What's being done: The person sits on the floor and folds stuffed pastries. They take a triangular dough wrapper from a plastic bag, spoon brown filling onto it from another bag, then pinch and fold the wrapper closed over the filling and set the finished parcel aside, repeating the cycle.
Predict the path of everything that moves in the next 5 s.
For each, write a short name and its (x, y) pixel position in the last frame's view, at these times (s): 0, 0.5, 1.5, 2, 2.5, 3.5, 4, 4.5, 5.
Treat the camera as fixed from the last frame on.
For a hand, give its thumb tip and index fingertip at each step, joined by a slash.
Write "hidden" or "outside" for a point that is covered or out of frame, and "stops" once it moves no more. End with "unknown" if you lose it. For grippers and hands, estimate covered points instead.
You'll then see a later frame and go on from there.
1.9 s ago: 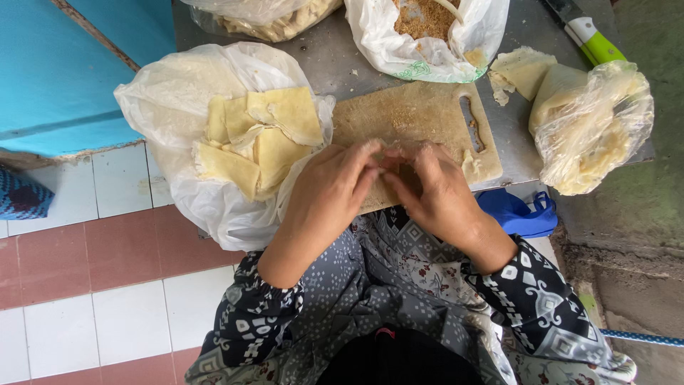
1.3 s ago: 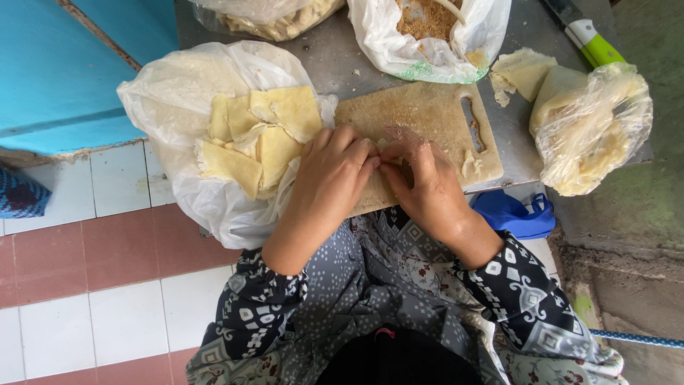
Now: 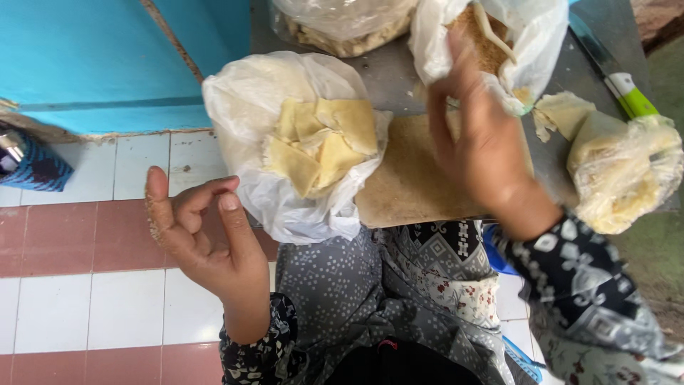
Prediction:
triangular dough wrapper: hidden hidden (355, 160) (344, 185) (417, 176) (416, 184) (413, 184) (417, 184) (420, 185)
stack of dough wrappers: (347, 122) (347, 122) (390, 139) (342, 110) stops
left hand: (234, 192)/(168, 178) (307, 184)/(295, 173) (338, 166)/(351, 164) (342, 198)/(337, 181) (398, 185)/(392, 173) (390, 186)/(383, 178) (393, 186)/(385, 181) (392, 185)/(383, 182) (397, 186)/(389, 184)

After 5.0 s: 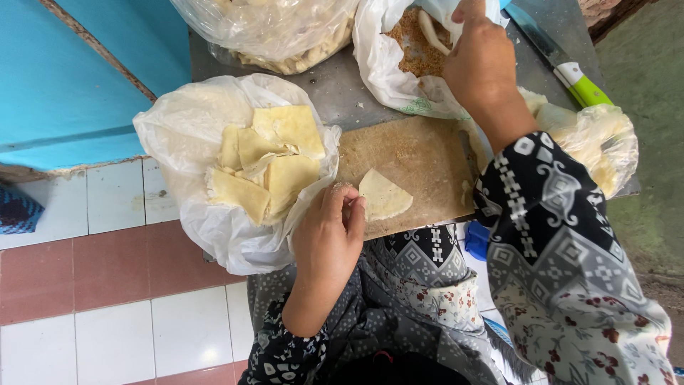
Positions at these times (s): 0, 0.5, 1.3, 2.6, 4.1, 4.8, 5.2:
white plastic spoon: (433, 34) (438, 65) (445, 44) (395, 201) (433, 59) stops
left hand: (360, 199)/(351, 198) (360, 199)/(352, 196) (361, 201)/(353, 190) (364, 205)/(354, 181) (375, 205)/(371, 201) (368, 220)/(369, 203) (373, 201)/(366, 198)
right hand: (462, 50)/(463, 10) (473, 72)/(461, 63) (474, 34)/(470, 40) (427, 213)/(420, 199) (399, 187)/(401, 170) (402, 220)/(389, 201) (389, 196)/(395, 193)

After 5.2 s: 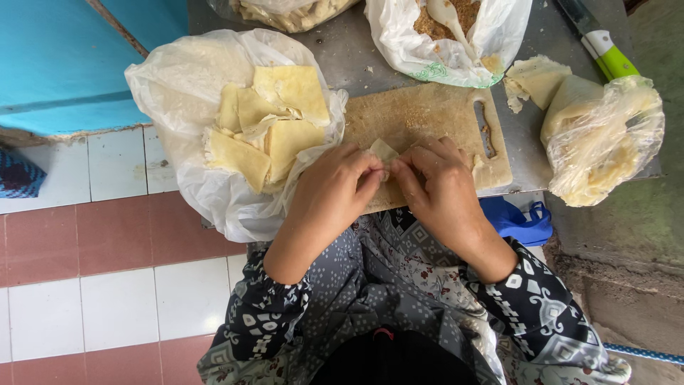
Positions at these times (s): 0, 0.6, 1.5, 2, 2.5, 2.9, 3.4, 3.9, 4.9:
triangular dough wrapper: (384, 156) (379, 155) (374, 163) (375, 163) (374, 158) (377, 158) (363, 128) hidden hidden
left hand: (378, 174)/(371, 171) (372, 172)/(364, 169) (370, 178)/(364, 161) (372, 176)/(370, 146) (365, 172)/(361, 156) (372, 173)/(359, 132) (320, 197)/(306, 141) (253, 273)/(243, 249) (349, 184)/(326, 183)
right hand: (395, 169)/(401, 167) (389, 180)/(388, 166) (379, 182)/(381, 156) (382, 179)/(385, 149) (382, 172)/(386, 139) (385, 174)/(389, 129) (369, 130)/(383, 63) unknown

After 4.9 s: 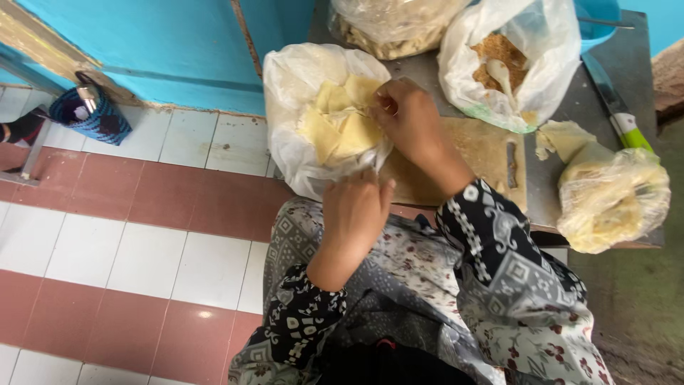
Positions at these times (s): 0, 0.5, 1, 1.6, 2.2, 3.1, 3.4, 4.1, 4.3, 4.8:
stack of dough wrappers: (366, 96) (407, 86) (412, 131) (419, 141) (361, 120) (360, 129) stops
triangular dough wrapper: hidden hidden hidden hidden (414, 128) (409, 168) (413, 169) (407, 183) (407, 177) (421, 175)
triangular dough wrapper: hidden hidden hidden hidden hidden hidden hidden (502, 159) (538, 170) (524, 142)
left hand: (390, 181)/(372, 178) (395, 122)/(390, 100) (391, 133)/(404, 123) (405, 145)/(405, 135) (357, 128)/(362, 115) (380, 151)/(379, 137) (397, 175)/(387, 161) (389, 172)/(383, 168) (395, 161)/(402, 146) (400, 166)/(398, 145)
right hand: (379, 112)/(382, 102) (417, 95)/(421, 89) (441, 134)/(444, 128) (423, 143)/(428, 133) (427, 137)/(429, 129) (418, 186)/(422, 171) (427, 175)/(429, 170) (528, 153)/(527, 146) (566, 167)/(573, 157) (530, 153)/(530, 141)

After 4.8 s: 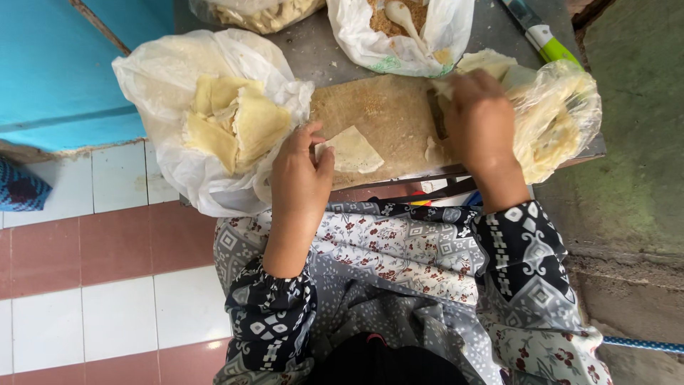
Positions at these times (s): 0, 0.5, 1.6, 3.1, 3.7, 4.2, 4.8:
triangular dough wrapper: (447, 86) (448, 46) stops
left hand: (326, 150)/(317, 127) (329, 143)/(325, 144) (335, 155)/(330, 151) (332, 153)/(318, 140) (332, 158)/(320, 140) (333, 157)/(320, 149) (331, 158)/(320, 161)
right hand: (456, 95)/(452, 82) (478, 72)/(460, 47) (419, 155)/(387, 141) (468, 185)/(434, 165) (384, 158)/(351, 131) (381, 153)/(345, 127) (395, 175)/(361, 136)

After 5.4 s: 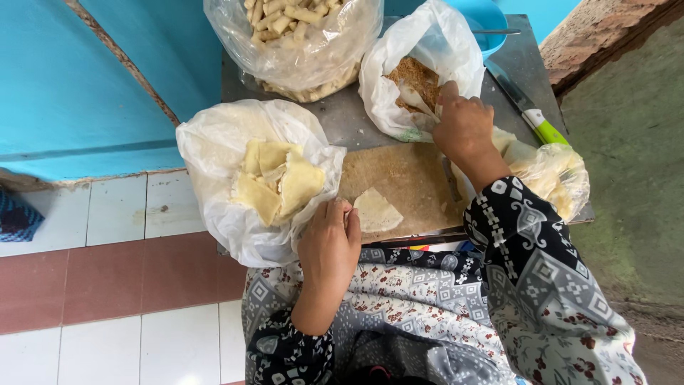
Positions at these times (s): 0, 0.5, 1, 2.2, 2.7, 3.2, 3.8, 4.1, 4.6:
white plastic spoon: (416, 101) (418, 83) (424, 72) (397, 217) (408, 184) (418, 90) stops
left hand: (354, 212)/(347, 212) (354, 212)/(346, 213) (352, 215)/(345, 209) (355, 222)/(349, 196) (363, 220)/(358, 198) (368, 222)/(363, 213) (369, 223)/(365, 200) (369, 223)/(368, 213) (369, 235)/(366, 221)
right hand: (445, 125)/(444, 100) (441, 85)/(442, 83) (450, 67)/(448, 69) (437, 224)/(433, 219) (424, 220)/(422, 209) (397, 213)/(406, 203) (385, 216)/(385, 203) (390, 240)/(381, 218) (390, 240)/(381, 224)

